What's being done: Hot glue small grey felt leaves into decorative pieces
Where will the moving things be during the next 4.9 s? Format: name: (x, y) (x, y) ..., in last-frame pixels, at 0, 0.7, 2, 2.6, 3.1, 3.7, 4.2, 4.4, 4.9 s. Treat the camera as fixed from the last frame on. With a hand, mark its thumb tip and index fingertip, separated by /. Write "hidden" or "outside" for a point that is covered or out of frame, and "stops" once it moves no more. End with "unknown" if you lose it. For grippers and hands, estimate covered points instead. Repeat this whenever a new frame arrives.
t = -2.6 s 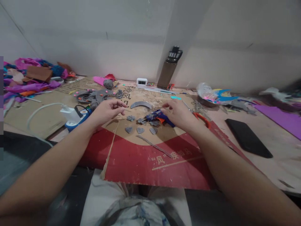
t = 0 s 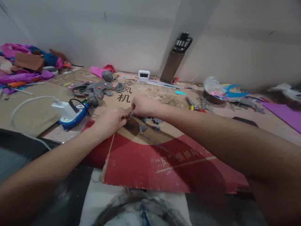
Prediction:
right hand: (135, 114)/(134, 113) (134, 115)/(134, 115) (134, 115)/(134, 115) (138, 114)/(132, 112) (140, 98)/(133, 99) (143, 110)/(135, 112) unknown

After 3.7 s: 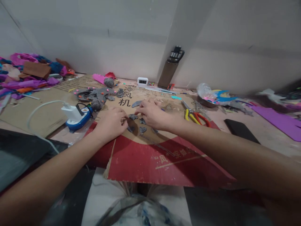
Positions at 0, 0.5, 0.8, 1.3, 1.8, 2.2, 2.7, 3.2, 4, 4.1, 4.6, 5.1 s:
grey felt leaf: (133, 117) (132, 117) (132, 117) (132, 117) (133, 117) (133, 118) (139, 118) (139, 121) (133, 116) (133, 116) (134, 116) (135, 118)

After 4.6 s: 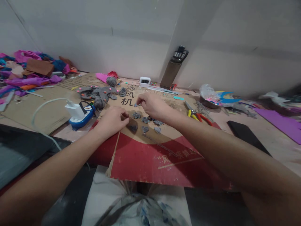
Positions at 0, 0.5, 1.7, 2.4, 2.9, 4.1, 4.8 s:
blue hot glue gun: (155, 120) (155, 120) (155, 120) (155, 120) (155, 120) (155, 120) (160, 115)
left hand: (128, 118)/(128, 119) (129, 116)/(128, 118) (124, 113)/(121, 115) (126, 116)/(125, 117) (118, 105)/(116, 107) (125, 114)/(124, 115) (137, 129)/(129, 127)
right hand: (144, 103)/(137, 106) (150, 101)/(148, 107) (154, 110)/(145, 111) (132, 119)/(137, 116) (139, 118)/(133, 114) (151, 105)/(146, 102) (169, 117)/(169, 120)

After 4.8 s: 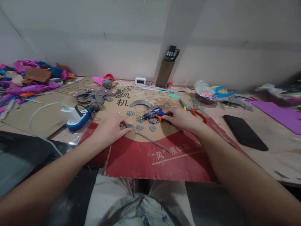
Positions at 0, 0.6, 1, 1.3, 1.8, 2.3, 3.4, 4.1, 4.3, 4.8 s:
blue hot glue gun: (155, 114) (156, 113) (156, 110) (156, 110) stops
left hand: (131, 128)/(125, 127) (130, 126)/(129, 126) (130, 126)/(129, 126) (131, 122)/(130, 121) (138, 125)/(139, 122) stops
right hand: (163, 116)/(164, 118) (166, 119)/(162, 118) (166, 117)/(163, 109) (166, 117)/(162, 111) (165, 116)/(162, 116) (163, 113)/(162, 114) (162, 116)/(158, 104) stops

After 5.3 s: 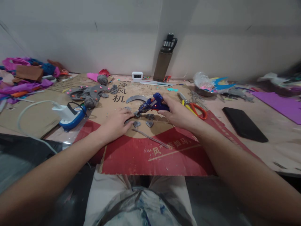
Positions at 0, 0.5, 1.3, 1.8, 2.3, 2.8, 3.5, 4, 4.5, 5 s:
long thin grey felt strip: (150, 138) (150, 138) (150, 138) (150, 138) (150, 138) (143, 136) (145, 119) (144, 114) (145, 145) (143, 148)
short grey felt stem: hidden hidden hidden hidden hidden hidden hidden hidden (175, 109) (165, 117)
left hand: (134, 121)/(136, 116) (134, 121)/(135, 116) (134, 121)/(135, 116) (134, 121)/(135, 116) (133, 121)/(135, 115) (128, 114)/(130, 113) (145, 116)/(142, 119) (137, 113)/(133, 117) (137, 133)/(135, 136) (129, 130)/(129, 126)
right hand: (158, 112)/(155, 99) (158, 111)/(155, 100) (161, 108)/(158, 98) (162, 106)/(163, 111) (161, 108)/(163, 108) (146, 133)/(145, 135) (145, 117)/(148, 120) (155, 105)/(157, 110) (174, 90)/(176, 95) (163, 95)/(166, 100)

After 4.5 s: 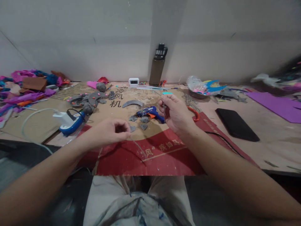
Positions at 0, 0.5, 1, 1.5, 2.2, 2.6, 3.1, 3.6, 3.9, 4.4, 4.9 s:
grey felt leaf: hidden (128, 126) (123, 125) (124, 126) (120, 125) (120, 125) (120, 125) (120, 125) (120, 125) hidden hidden
short grey felt stem: (164, 113) (155, 120) (152, 123) (152, 124) (151, 124) (150, 123) (139, 119) (124, 112) (121, 117) hidden hidden
left hand: (129, 136)/(128, 139) (122, 134)/(123, 130) (120, 122)/(121, 120) (121, 125)/(125, 124) (120, 115)/(122, 111) (117, 108)/(116, 106) (140, 110)/(143, 119) (126, 99)/(123, 102) (127, 108)/(125, 113) (130, 120)/(130, 122) (130, 119)/(130, 122)
right hand: (161, 96)/(164, 100) (152, 101)/(156, 105) (146, 107)/(151, 110) (146, 108)/(150, 110) (146, 108)/(150, 111) (145, 109)/(149, 112) (140, 114)/(144, 115) (150, 107)/(151, 109) (155, 118)/(156, 114) (157, 116)/(156, 114) (157, 115)/(156, 112)

